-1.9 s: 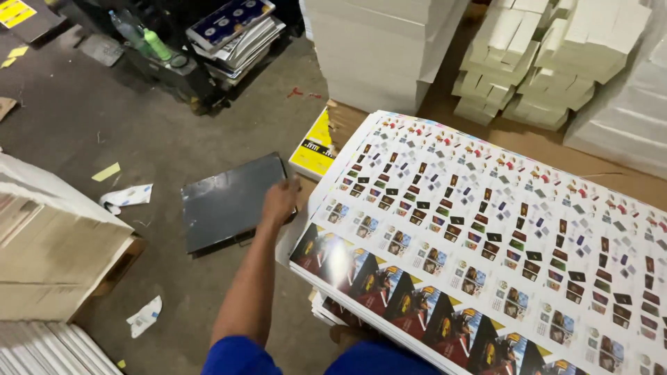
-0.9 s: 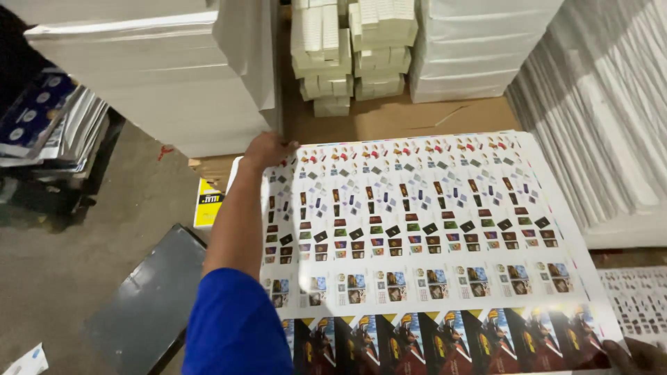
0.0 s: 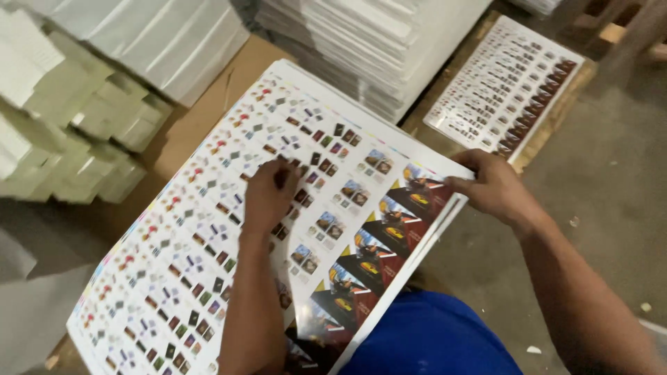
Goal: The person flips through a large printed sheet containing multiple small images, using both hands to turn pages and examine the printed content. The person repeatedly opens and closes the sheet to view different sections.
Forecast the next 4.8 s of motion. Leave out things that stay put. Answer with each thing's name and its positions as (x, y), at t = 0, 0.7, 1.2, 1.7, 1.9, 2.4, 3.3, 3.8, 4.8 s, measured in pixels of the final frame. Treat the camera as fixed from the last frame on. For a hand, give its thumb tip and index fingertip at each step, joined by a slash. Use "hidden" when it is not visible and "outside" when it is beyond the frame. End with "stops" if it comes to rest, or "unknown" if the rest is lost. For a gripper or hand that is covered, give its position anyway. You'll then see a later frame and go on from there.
stack of large printed sheets: (255, 237) (239, 250) (246, 249) (251, 255) (254, 256) (239, 256) stops
left hand: (299, 172)/(291, 171) (296, 160)/(301, 172) (299, 163)/(313, 167) (266, 156)/(277, 156) (274, 161)/(298, 176) (306, 169)/(299, 161) (305, 166)/(303, 168) (306, 170)/(261, 146) (298, 161)/(305, 182)
right hand: (444, 188)/(453, 168) (425, 194)/(421, 182) (421, 194)/(429, 197) (419, 251)/(393, 220) (418, 247)/(391, 222) (417, 245)/(399, 221) (418, 242)/(399, 215) (430, 251)/(393, 219) (401, 255)/(390, 219)

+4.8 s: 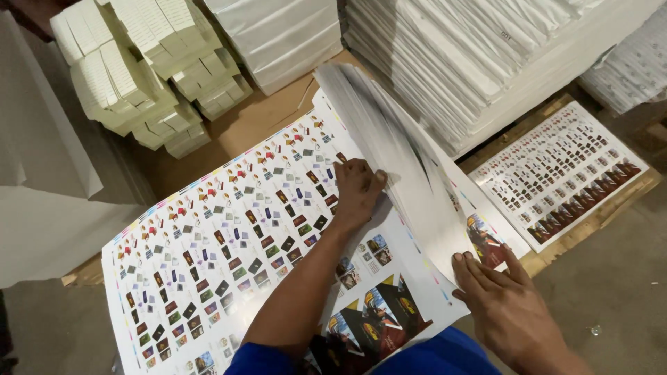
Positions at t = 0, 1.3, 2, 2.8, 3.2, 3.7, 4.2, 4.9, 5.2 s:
stack of large printed sheets: (294, 242) (283, 246) (303, 247) (317, 248) (306, 254) (292, 253) (283, 248) stops
left hand: (384, 173)/(376, 195) (393, 177)/(380, 195) (401, 192)/(401, 188) (411, 185)/(410, 184) (384, 152)/(381, 171) (397, 160)/(378, 186) (400, 160)/(378, 186) (400, 160)/(380, 184) (394, 162)/(378, 151)
right hand: (457, 299)/(456, 259) (474, 284)/(468, 247) (511, 268)/(512, 258) (518, 276)/(515, 272) (478, 303)/(470, 266) (476, 297)/(471, 266) (481, 290)/(474, 262) (484, 285)/(480, 256) (479, 289)/(479, 258)

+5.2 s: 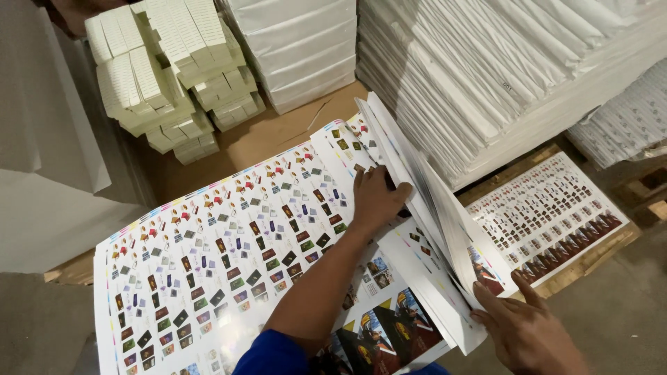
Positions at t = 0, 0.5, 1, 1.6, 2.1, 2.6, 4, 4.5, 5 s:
stack of large printed sheets: (288, 260) (291, 262) (292, 263) (293, 263) (298, 260) (309, 233) (294, 260) (292, 260) (297, 268)
left hand: (405, 187)/(389, 176) (399, 185)/(397, 192) (418, 183)/(399, 201) (417, 186)/(395, 203) (411, 193)/(392, 167) (386, 182)/(392, 182) (416, 182)/(390, 205) (415, 183)/(388, 205) (408, 187)/(391, 195)
right hand: (479, 319)/(480, 288) (487, 291)/(509, 318) (471, 322)/(472, 288) (477, 322)/(478, 291) (479, 325)/(483, 292) (494, 296)/(505, 299) (485, 322)/(476, 290) (484, 322)/(480, 293) (480, 328)/(475, 299)

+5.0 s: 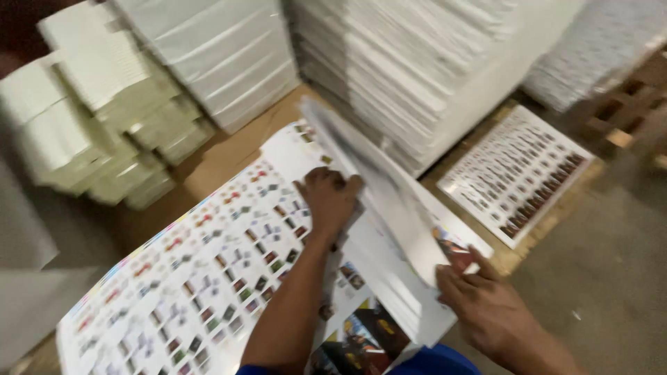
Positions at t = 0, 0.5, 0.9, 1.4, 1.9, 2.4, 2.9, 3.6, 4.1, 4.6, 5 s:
stack of large printed sheets: (266, 286) (268, 261) (261, 287) (259, 285) (258, 289) (262, 287) stops
left hand: (359, 180)/(347, 190) (342, 194)/(356, 187) (353, 173)/(350, 193) (353, 174)/(351, 199) (358, 181)/(351, 192) (343, 169)/(348, 190) (358, 177)/(350, 203) (359, 178)/(350, 203) (359, 179)/(352, 203) (351, 183)/(324, 163) (338, 176)/(348, 179)
right hand: (452, 301)/(442, 273) (465, 276)/(467, 260) (464, 299)/(446, 272) (469, 284)/(464, 260) (460, 268)/(466, 249) (450, 295)/(438, 268) (460, 298)/(445, 275) (466, 301)/(447, 277) (457, 296)/(445, 273) (455, 294)/(447, 260) (465, 288)/(454, 260)

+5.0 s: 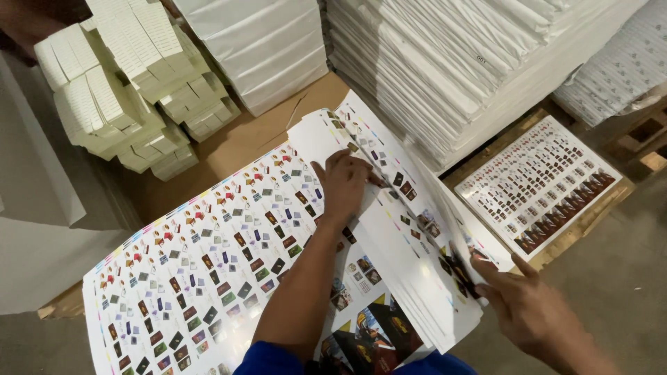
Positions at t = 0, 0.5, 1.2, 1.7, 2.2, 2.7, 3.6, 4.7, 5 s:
left hand: (363, 168)/(372, 172) (380, 167)/(368, 188) (381, 168)/(366, 193) (376, 171)/(368, 187) (373, 178)/(333, 137) (359, 156)/(369, 178) (383, 172)/(363, 193) (377, 174)/(368, 188) (378, 174)/(353, 157)
right hand: (482, 292)/(473, 263) (481, 303)/(457, 279) (488, 302)/(461, 274) (481, 302)/(459, 272) (483, 282)/(489, 257) (488, 309)/(459, 280) (486, 311)/(460, 278) (478, 309)/(453, 277) (469, 300)/(455, 275)

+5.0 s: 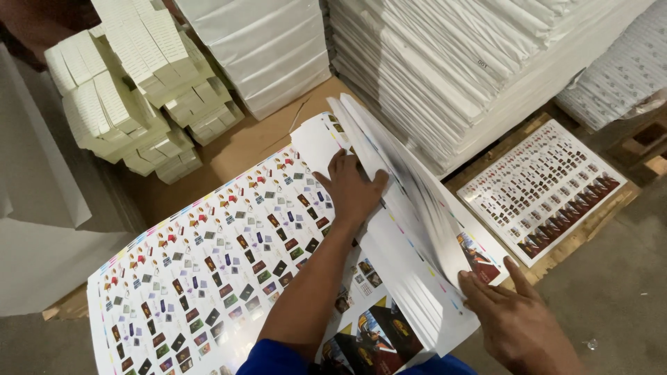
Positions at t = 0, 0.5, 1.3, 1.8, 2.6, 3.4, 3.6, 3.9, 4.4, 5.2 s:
left hand: (382, 175)/(357, 158) (369, 168)/(379, 179) (381, 166)/(372, 184) (382, 168)/(368, 189) (384, 177)/(365, 170) (377, 160)/(371, 184) (385, 164)/(367, 192) stops
right hand: (473, 303)/(459, 277) (503, 290)/(491, 269) (489, 312)/(464, 283) (491, 308)/(466, 280) (487, 307)/(464, 279) (479, 310)/(462, 286) (486, 313)/(464, 285) (482, 305)/(465, 283) stops

